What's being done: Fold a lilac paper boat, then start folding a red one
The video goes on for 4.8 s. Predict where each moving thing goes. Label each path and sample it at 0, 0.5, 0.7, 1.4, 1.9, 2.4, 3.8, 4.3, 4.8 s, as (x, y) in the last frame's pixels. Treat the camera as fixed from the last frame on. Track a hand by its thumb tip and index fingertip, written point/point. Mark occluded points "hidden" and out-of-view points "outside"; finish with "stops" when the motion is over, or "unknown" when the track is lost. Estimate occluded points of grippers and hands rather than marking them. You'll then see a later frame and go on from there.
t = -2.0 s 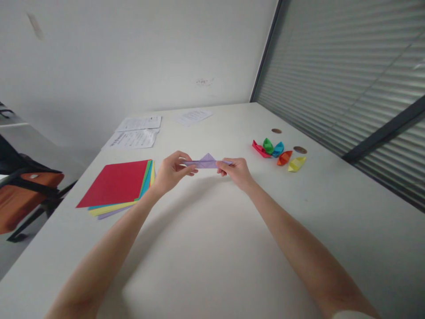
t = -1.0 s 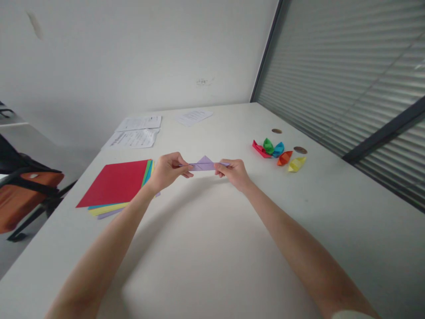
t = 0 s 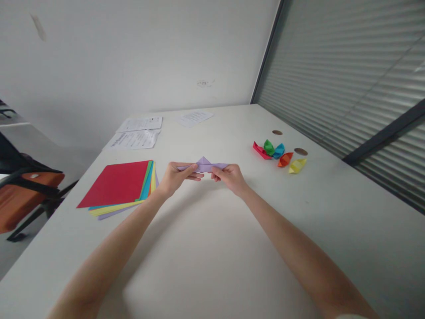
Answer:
right hand: (211, 168)/(211, 177) (215, 164)/(215, 177) (211, 167)/(212, 175) (217, 162)/(217, 171) (214, 166)/(215, 172) (216, 161)/(213, 157) (214, 170)/(208, 161) (210, 171)/(211, 169) (212, 171)/(213, 172)

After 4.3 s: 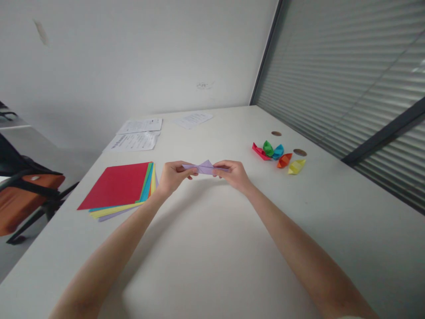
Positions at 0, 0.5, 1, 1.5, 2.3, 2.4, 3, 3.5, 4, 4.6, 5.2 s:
left hand: (199, 169)/(197, 166) (198, 171)/(198, 167) (201, 176)/(202, 174) (194, 168)/(194, 165) (195, 166)/(197, 167) (195, 166)/(196, 166) (198, 172)/(197, 161) (196, 170)/(198, 167) (199, 169)/(201, 163) (194, 170)/(198, 159) (195, 173)/(200, 168)
right hand: (210, 172)/(212, 170) (212, 171)/(213, 173) (208, 179)/(210, 185) (216, 168)/(217, 171) (226, 159)/(222, 169) (224, 162)/(222, 168) (220, 166)/(217, 157) (211, 169)/(209, 166) (213, 167)/(211, 169) (212, 164)/(210, 170) (215, 168)/(213, 172)

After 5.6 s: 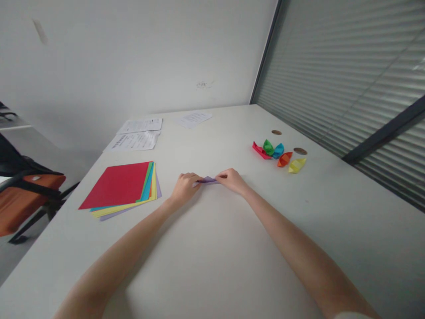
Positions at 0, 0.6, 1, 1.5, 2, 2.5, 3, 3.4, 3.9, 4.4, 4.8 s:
lilac paper boat: (209, 180) (208, 180) (208, 182) (207, 183) (206, 184) (206, 185) (207, 187) stops
left hand: (201, 183)/(205, 181) (200, 183)/(204, 182) (200, 183)/(201, 187) (202, 183)/(201, 187) (200, 184)/(201, 187) (199, 187)/(203, 189) (202, 185)/(200, 192) stops

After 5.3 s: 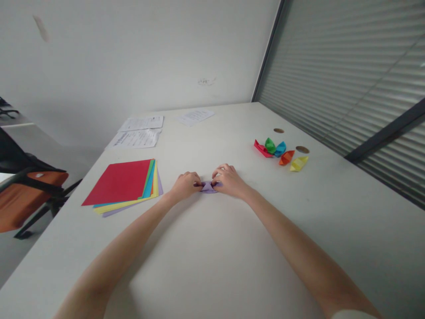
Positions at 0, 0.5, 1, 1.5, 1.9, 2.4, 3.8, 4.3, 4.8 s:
lilac paper boat: (208, 186) (208, 186) (207, 184) (209, 181) (208, 177) (205, 171) (213, 168) (208, 176) (207, 177)
left hand: (201, 186)/(202, 189) (202, 188)/(203, 188) (200, 186)/(202, 186) (203, 180)/(205, 176) (203, 178)/(205, 177) (207, 170)/(202, 162) (209, 173)/(202, 166) (203, 176)/(204, 173) (206, 175)/(202, 174)
right hand: (213, 187)/(212, 187) (213, 187)/(213, 187) (213, 185)/(212, 185) (215, 180)/(211, 180) (213, 179)/(211, 181) (209, 175)/(208, 177) (217, 167)/(218, 167) (211, 178)/(212, 180) (212, 179)/(212, 183)

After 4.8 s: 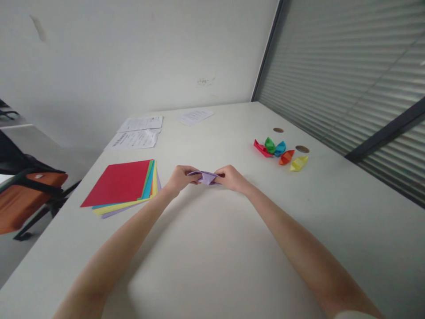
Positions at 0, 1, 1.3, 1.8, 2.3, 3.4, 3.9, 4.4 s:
lilac paper boat: (207, 177) (208, 183) (208, 182) stops
left hand: (205, 175)/(201, 175) (206, 187)/(202, 186) (203, 185)/(203, 187) (201, 187)/(202, 189) stops
right hand: (211, 180)/(211, 184) (213, 182)/(213, 180) (213, 182)/(210, 185) (213, 185)/(212, 186) (211, 187)/(211, 187) (213, 190)/(213, 188) (210, 183)/(209, 183) (211, 186)/(209, 185)

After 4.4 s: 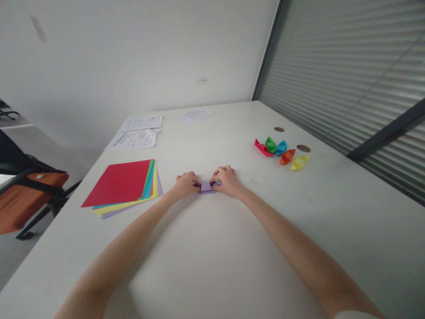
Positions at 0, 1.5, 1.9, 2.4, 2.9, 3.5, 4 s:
lilac paper boat: (206, 185) (208, 173) (206, 169) (204, 176) (205, 178) (210, 186) (207, 185)
left hand: (198, 188)/(200, 189) (202, 172)/(196, 164) (206, 169)/(203, 167) (208, 177)/(207, 162) (206, 177)/(203, 170) (207, 181)/(209, 181) (208, 182)/(207, 176)
right hand: (211, 187)/(210, 185) (215, 174)/(216, 172) (212, 170)/(211, 169) (210, 172)/(208, 172) (210, 172)/(211, 169) (215, 180)/(207, 181) (214, 178)/(208, 180)

